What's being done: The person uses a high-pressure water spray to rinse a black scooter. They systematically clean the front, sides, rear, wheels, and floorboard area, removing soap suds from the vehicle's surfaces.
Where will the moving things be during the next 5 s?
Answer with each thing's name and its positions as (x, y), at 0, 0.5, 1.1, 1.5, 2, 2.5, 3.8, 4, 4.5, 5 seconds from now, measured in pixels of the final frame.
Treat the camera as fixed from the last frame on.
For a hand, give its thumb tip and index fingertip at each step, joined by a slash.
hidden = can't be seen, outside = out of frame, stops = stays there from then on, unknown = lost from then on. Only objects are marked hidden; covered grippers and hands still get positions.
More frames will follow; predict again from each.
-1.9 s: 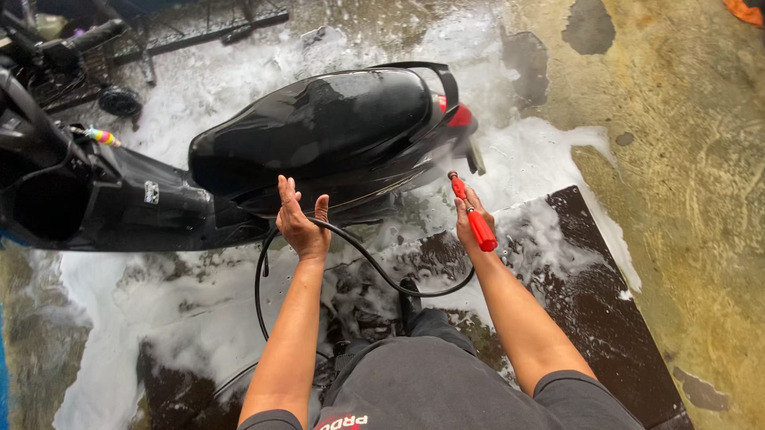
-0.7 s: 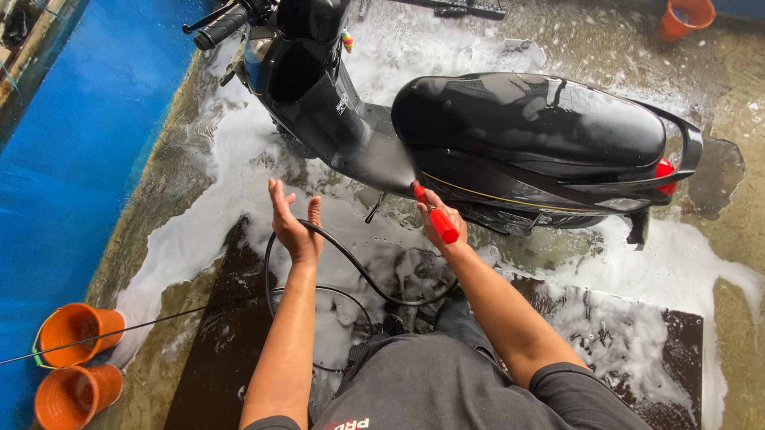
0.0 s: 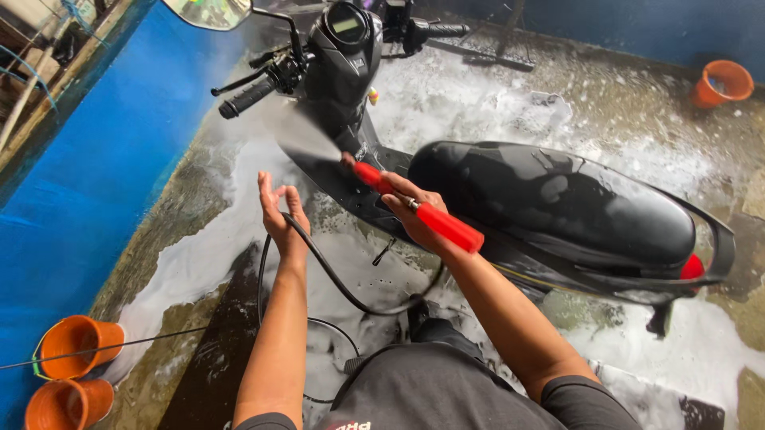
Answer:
red pressure spray gun: (415, 207) (372, 134) (340, 93) (405, 91) (427, 114) (426, 120) (395, 88) (367, 108) (363, 138) (382, 173)
black hose: (347, 293) (314, 250) (278, 216) (294, 185) (308, 198) (286, 187) (335, 190) (329, 195) (327, 206) (321, 219)
black Honda scooter: (466, 197) (466, 197) (466, 197) (358, 123) (382, 124) (382, 124) (371, 121) (375, 114) (370, 116) (354, 121)
left hand: (293, 188)/(265, 174) (242, 131)/(214, 121) (200, 96)/(201, 93) (214, 101)/(209, 95) (212, 104)/(202, 101) (228, 112)/(215, 105) (278, 136)/(262, 127) (275, 136)/(257, 127) (272, 131)/(254, 124) (305, 127)/(289, 100)
right hand: (383, 197)/(385, 172) (337, 129)/(339, 105) (301, 86)/(297, 53) (388, 61)/(401, 41) (404, 93)/(413, 79) (400, 102)/(403, 92) (369, 80)/(374, 66) (343, 105)/(346, 89) (343, 133)/(348, 119) (362, 168)/(369, 158)

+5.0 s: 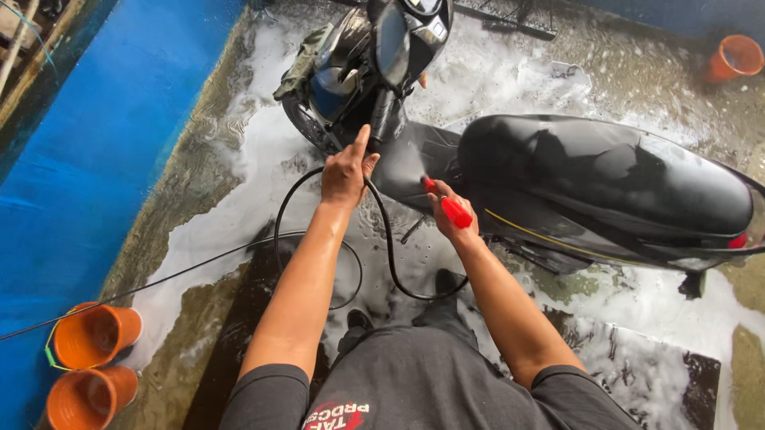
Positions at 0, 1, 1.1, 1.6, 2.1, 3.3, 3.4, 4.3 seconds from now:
red pressure spray gun: (447, 204) (338, 196) (340, 197) (358, 209) (367, 207) (391, 247) (406, 248) (396, 198)
black hose: (391, 257) (288, 273) (283, 259) (298, 265) (303, 236) (321, 242) (329, 235) (323, 183)
black Honda scooter: (484, 173) (471, 205) stops
left hand: (377, 155)/(365, 124) (273, 142)/(287, 127) (280, 141)/(293, 124) (301, 149)/(316, 137) (321, 138)/(329, 125) (377, 157)/(387, 148) (379, 151)/(390, 143) (366, 114)/(378, 106)
right hand: (427, 198)/(432, 186) (330, 179)/(345, 164) (338, 171)/(344, 178) (346, 190)/(362, 166) (363, 191)/(382, 173) (389, 231)/(400, 218) (401, 234)/(413, 223) (398, 184)/(417, 179)

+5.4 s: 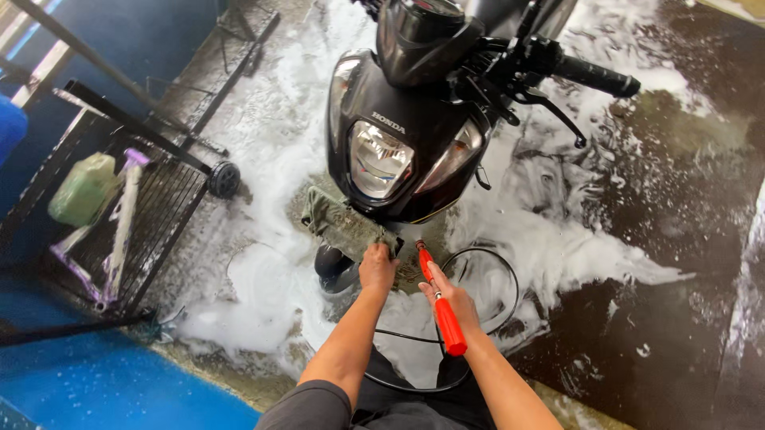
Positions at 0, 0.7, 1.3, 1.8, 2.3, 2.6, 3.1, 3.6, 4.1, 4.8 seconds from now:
red pressure spray gun: (441, 301) (449, 328) (441, 338) (438, 331) (448, 336) (459, 312) (490, 262) (630, 296) (654, 364) (586, 228)
black hose: (400, 386) (414, 394) (412, 401) (410, 394) (413, 406) (417, 428) (436, 398) (499, 312) (506, 350) (381, 253)
left hand: (398, 263)/(388, 254) (428, 260)/(424, 259) (428, 268)/(422, 269) (427, 259)/(422, 260) (426, 258)/(419, 258) (432, 255)/(435, 251) (456, 331)/(474, 322) (450, 328)/(446, 319) (448, 330)/(443, 319) (318, 131)/(312, 163)
right hand: (422, 286)/(431, 262) (427, 311)/(433, 284) (421, 317)/(429, 293) (420, 313)/(428, 287) (428, 321)/(437, 293) (442, 296)/(456, 269) (465, 232)/(495, 204) (615, 258)/(642, 219) (635, 321)/(667, 288) (554, 193)/(570, 186)

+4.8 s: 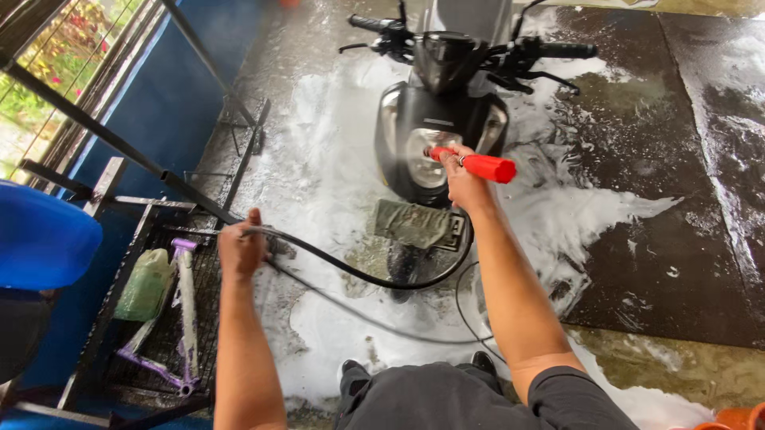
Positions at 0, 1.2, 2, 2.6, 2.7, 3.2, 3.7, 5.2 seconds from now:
red pressure spray gun: (471, 164) (513, 161) (475, 262) (467, 291) (463, 300) (435, 296) (417, 207) outside
black hose: (359, 274) (336, 224) (350, 264) (364, 294) (363, 307) (336, 313) (298, 218) (385, 88)
left hand: (258, 209)/(264, 239) (248, 136)/(247, 127) (339, 146)/(345, 138) (375, 199)/(370, 183) (377, 216)/(370, 198) (345, 202)/(343, 189) (254, 104)/(262, 99) (366, 56)/(367, 55)
right hand: (442, 154)/(447, 148) (502, 122)/(523, 107) (467, 238)/(488, 229) (460, 274)/(478, 266) (453, 279)/(468, 270) (425, 272)/(443, 261) (412, 185)/(431, 178) outside

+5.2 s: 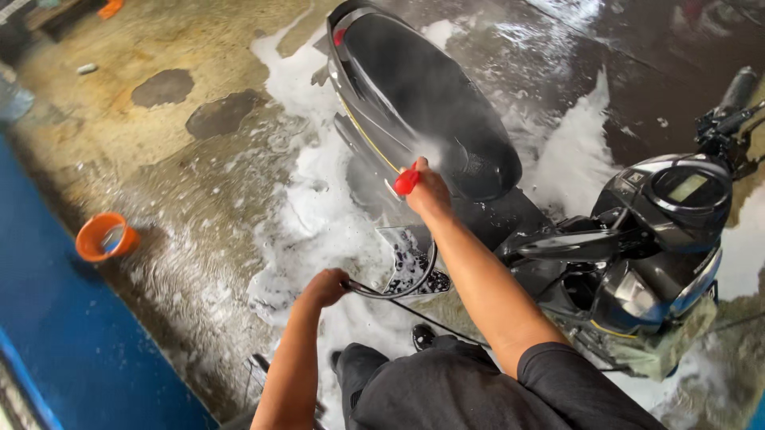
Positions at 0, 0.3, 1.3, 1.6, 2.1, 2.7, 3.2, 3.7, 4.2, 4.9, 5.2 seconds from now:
red pressure spray gun: (409, 180) (450, 188) (329, 129) (334, 129) (356, 114) (372, 136) (384, 154) (401, 163) (422, 175) (410, 146) (400, 136)
black hose: (394, 294) (382, 273) (511, 251) (511, 251) (465, 217) (449, 239) (458, 219) (429, 162) stops
left hand: (353, 287)/(348, 283) (345, 251)/(339, 248) (333, 129)/(333, 126) (337, 127)/(345, 130) (350, 118)/(365, 116) (361, 137)/(374, 138) (372, 156)/(384, 151) (390, 167)/(399, 160) (409, 140)/(415, 138) (395, 105)/(399, 107) (384, 103)/(397, 104)
right hand: (402, 171)/(415, 171) (439, 174)/(446, 175) (335, 128)/(339, 102) (338, 131)/(349, 115) (358, 145)/(362, 155) (359, 155)/(375, 158) (377, 159)/(388, 159) (405, 159)/(410, 165) (426, 163)/(436, 165) (405, 149)/(415, 144) (396, 142)/(404, 137)

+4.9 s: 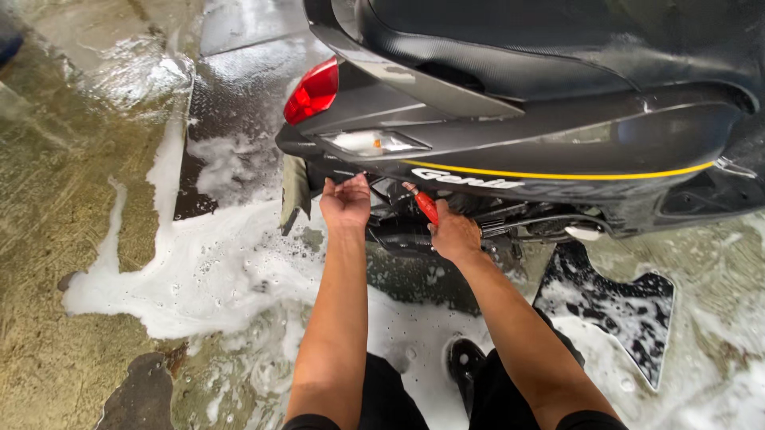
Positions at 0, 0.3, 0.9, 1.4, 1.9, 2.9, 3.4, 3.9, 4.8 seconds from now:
red pressure spray gun: (435, 215) (405, 215) (382, 206) (379, 211) (381, 213) (403, 240) (424, 208) (420, 232) (462, 279)
left hand: (324, 179)/(340, 174) (305, 188)/(330, 172) (294, 182)/(297, 170) (296, 182)/(303, 175) (301, 194)/(305, 191) (322, 166)/(356, 139) (380, 145)/(403, 129) (416, 136)/(435, 132) (467, 291)/(482, 270)
right hand: (430, 226)/(439, 205) (407, 230)/(414, 208) (382, 220)/(389, 198) (380, 228)/(385, 208) (385, 225)/(383, 202) (390, 207)/(406, 185) (402, 196)/(421, 187) (438, 198)/(434, 204) (488, 232)/(488, 242)

